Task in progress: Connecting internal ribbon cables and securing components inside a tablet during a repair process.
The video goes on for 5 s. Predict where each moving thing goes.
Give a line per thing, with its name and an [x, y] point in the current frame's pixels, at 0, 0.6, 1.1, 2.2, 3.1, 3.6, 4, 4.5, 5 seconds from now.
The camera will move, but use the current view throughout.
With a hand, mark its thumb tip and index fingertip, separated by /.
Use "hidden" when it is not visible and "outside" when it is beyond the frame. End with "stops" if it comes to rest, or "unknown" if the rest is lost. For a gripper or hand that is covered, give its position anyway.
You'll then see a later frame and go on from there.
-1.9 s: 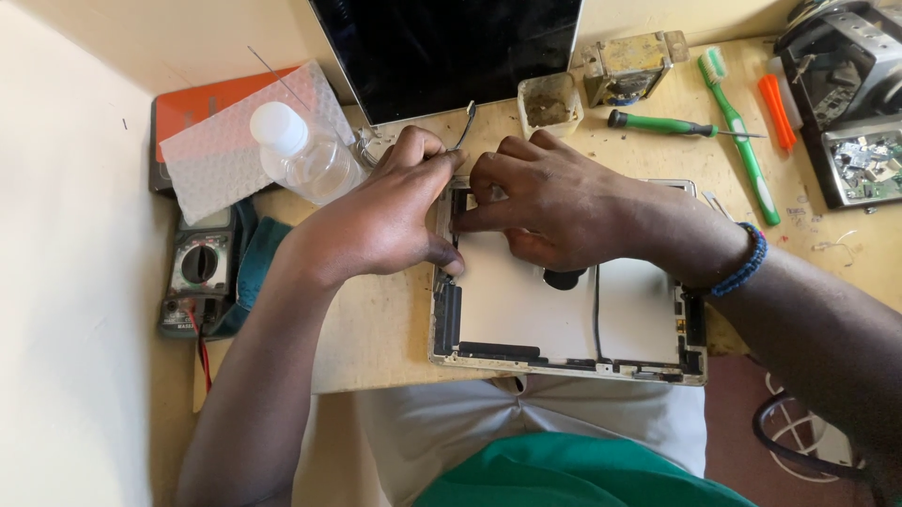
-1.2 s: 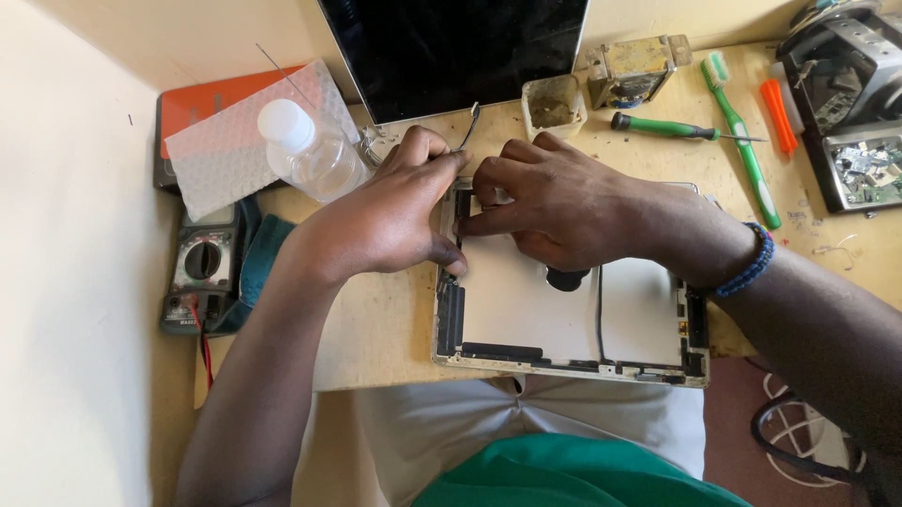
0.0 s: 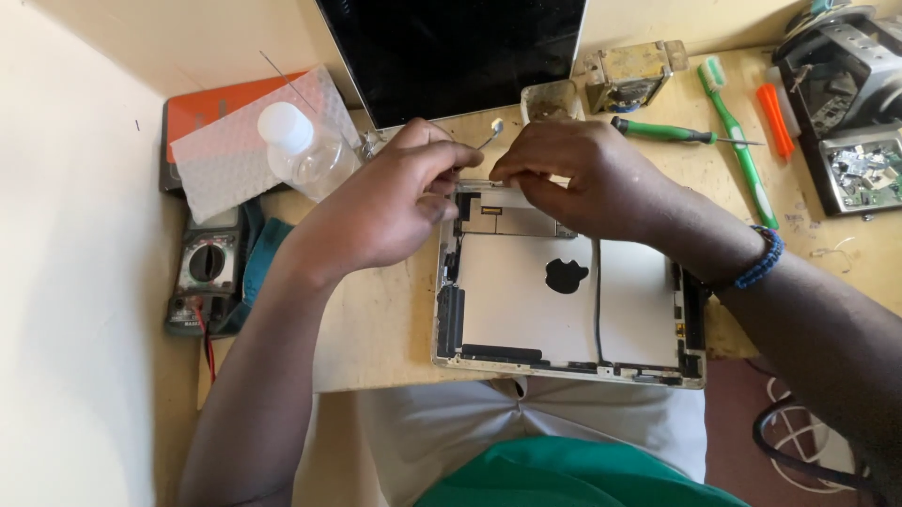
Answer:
short black ribbon cable: [482, 144] [467, 140] [464, 138] [466, 138] [468, 138] [469, 136] [467, 144] [507, 135] [517, 155]
left hand: [443, 194]/[477, 160] [455, 237]/[465, 149] [450, 229]/[462, 147] [441, 206]/[464, 151] [438, 206]/[460, 149] [437, 205]/[460, 149] [445, 206]/[459, 168] [465, 160]/[477, 157] [491, 166]/[494, 150]
right hand: [515, 173]/[493, 178] [502, 206]/[486, 214] [485, 215]/[451, 222] [524, 220]/[455, 219] [523, 242]/[466, 234] [512, 241]/[467, 241] [558, 154]/[523, 161] [578, 131]/[555, 87] [557, 152]/[540, 134]

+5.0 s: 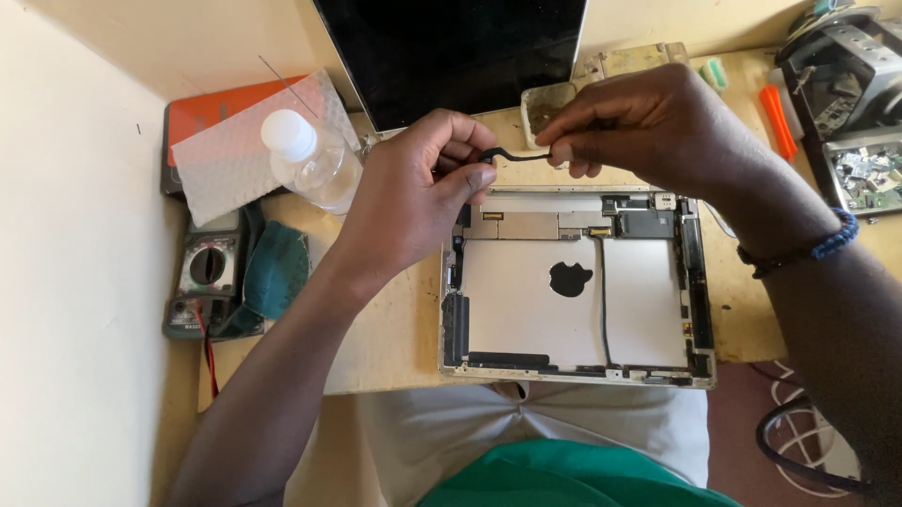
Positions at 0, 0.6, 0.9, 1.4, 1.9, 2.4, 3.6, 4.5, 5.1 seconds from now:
short black ribbon cable: [516, 158] [515, 173] [513, 186] [505, 201] [499, 201] [499, 201] [501, 203] [502, 204] [494, 204]
left hand: [490, 169]/[493, 153] [475, 176]/[496, 176] [465, 179]/[488, 174] [471, 238]/[479, 212] [473, 236]/[482, 205] [475, 240]/[484, 206] [476, 244]/[482, 217] [476, 244]/[485, 214] [479, 238]/[483, 220]
right hand: [556, 154]/[539, 137] [545, 179]/[523, 165] [544, 185]/[519, 176] [526, 202]/[505, 197] [547, 194]/[502, 200] [529, 208]/[503, 199] [530, 204]/[509, 206] [531, 199]/[509, 205] [523, 202]/[499, 206]

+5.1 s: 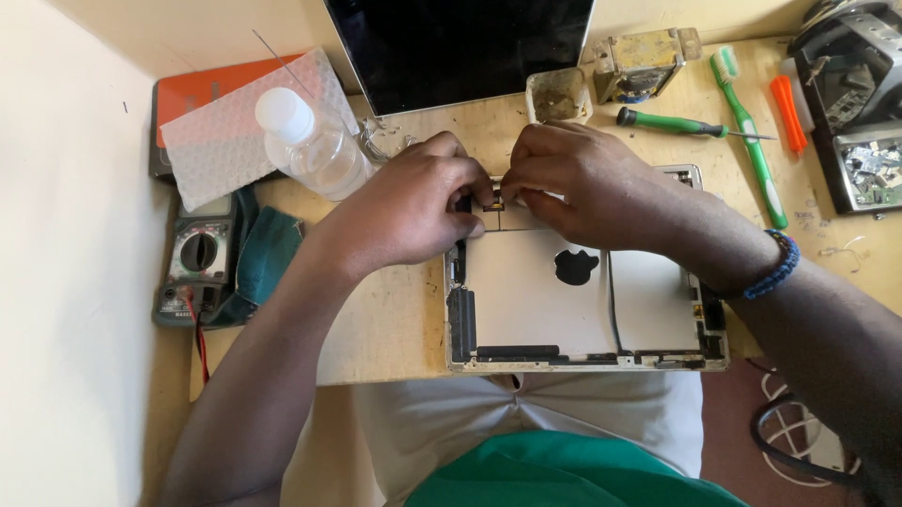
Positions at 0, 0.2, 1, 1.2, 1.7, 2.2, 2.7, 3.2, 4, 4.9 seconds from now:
short black ribbon cable: [498, 192] [496, 195] [540, 190] [536, 192] [531, 191] [546, 191] [548, 193] [509, 190] stops
green and black screwdriver: [686, 125] [686, 125] [686, 125] [664, 124] [535, 127] [549, 120] [546, 126] [548, 143] [548, 152] [551, 152]
right hand: [528, 190]/[503, 194] [528, 186]/[500, 198] [676, 126]/[661, 99] [695, 123]/[691, 145] [526, 158]/[536, 120] [527, 140]/[544, 109] [526, 143]/[543, 116] [528, 168]/[524, 170] [529, 173]/[524, 179] [526, 174]/[524, 180]

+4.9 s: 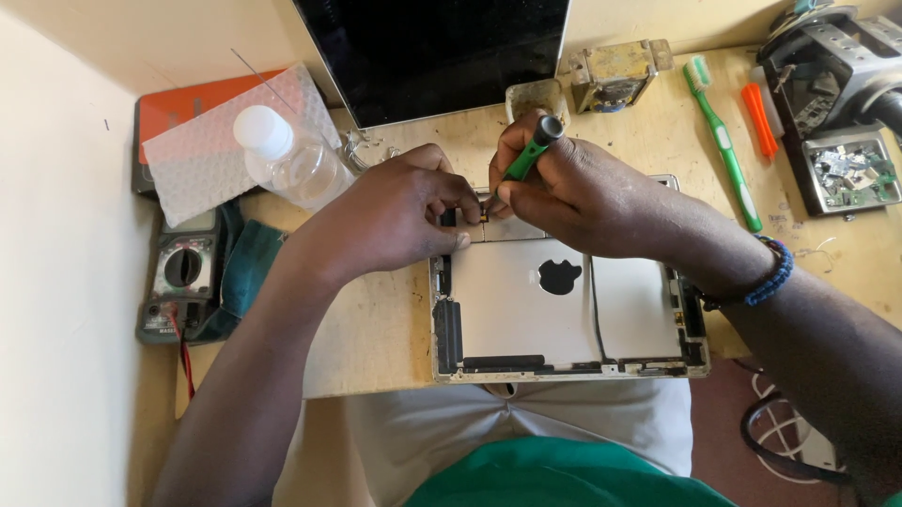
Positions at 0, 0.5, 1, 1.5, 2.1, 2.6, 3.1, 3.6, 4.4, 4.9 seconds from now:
short black ribbon cable: [483, 207] [482, 208] [503, 213] stops
green and black screwdriver: [520, 166] [523, 154] [632, 45] [666, 74] [684, 120] stops
left hand: [468, 241]/[474, 225] [461, 234]/[476, 228] [476, 197]/[474, 187] [466, 205]/[478, 199] [449, 201]/[479, 195] [491, 174]/[504, 156] [413, 149]/[410, 162] [376, 149]/[402, 149] [370, 146]/[402, 142] [373, 143]/[405, 140]
right hand: [502, 186]/[501, 191] [505, 177]/[504, 182] [591, 70]/[608, 57] [665, 118]/[666, 105] [681, 126]/[705, 142] outside/[683, 22] outside outside [584, 145]/[577, 155] [575, 145]/[566, 157]

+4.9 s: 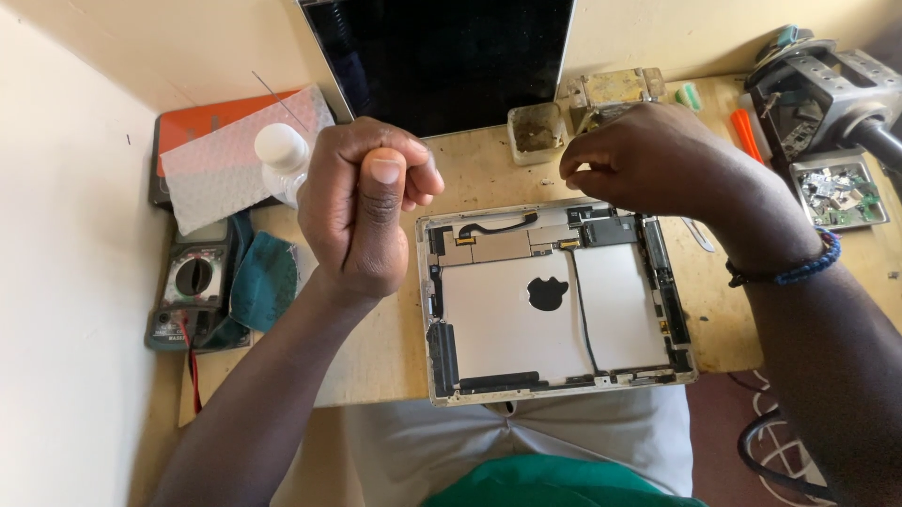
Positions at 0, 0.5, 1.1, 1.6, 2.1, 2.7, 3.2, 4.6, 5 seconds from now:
left hand: [388, 163]/[416, 160] [388, 163]/[416, 160] [392, 163]/[420, 160] [396, 162]/[424, 161] [398, 162]/[425, 161] [402, 162]/[425, 161] [398, 161]/[425, 160] [518, 193]/[520, 167] [502, 185]/[506, 167]
right hand: [574, 166]/[565, 178] [572, 170]/[559, 176] [566, 168]/[559, 182] [568, 165]/[565, 183] [567, 164]/[558, 180] [549, 173]/[560, 186] [549, 174]/[555, 190] [528, 177]/[517, 195] [612, 95]/[600, 106]

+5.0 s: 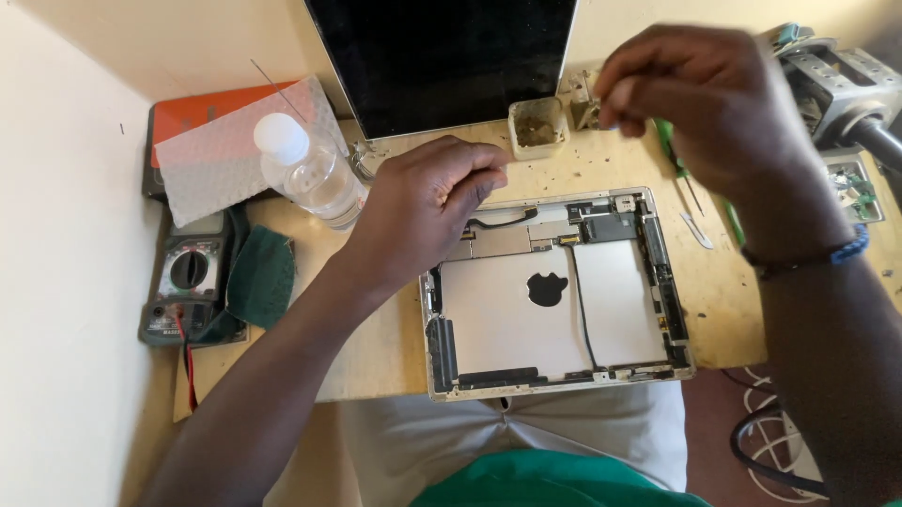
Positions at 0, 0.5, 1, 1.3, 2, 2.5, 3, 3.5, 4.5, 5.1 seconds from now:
open silver tablet chassis: [551, 293] [551, 293] [551, 293] [551, 293] [551, 293] [554, 296] [542, 321] [547, 336] [495, 346] [498, 347]
left hand: [503, 179]/[507, 160] [490, 176]/[496, 172] [483, 173]/[495, 159] [485, 181]/[492, 163] [474, 192]/[486, 173] [463, 180]/[476, 175] [459, 185]/[467, 183] [450, 286]/[461, 306] [493, 254]/[501, 257] [521, 199]/[509, 180]
right hand: [615, 88]/[602, 100] [687, 57]/[668, 44] [623, 88]/[604, 92] [510, 178]/[511, 168] [484, 184]/[483, 187] [493, 254]/[500, 197] [509, 258]/[552, 213] [507, 248]/[499, 198] [539, 233]/[554, 212] [521, 194]/[508, 186]

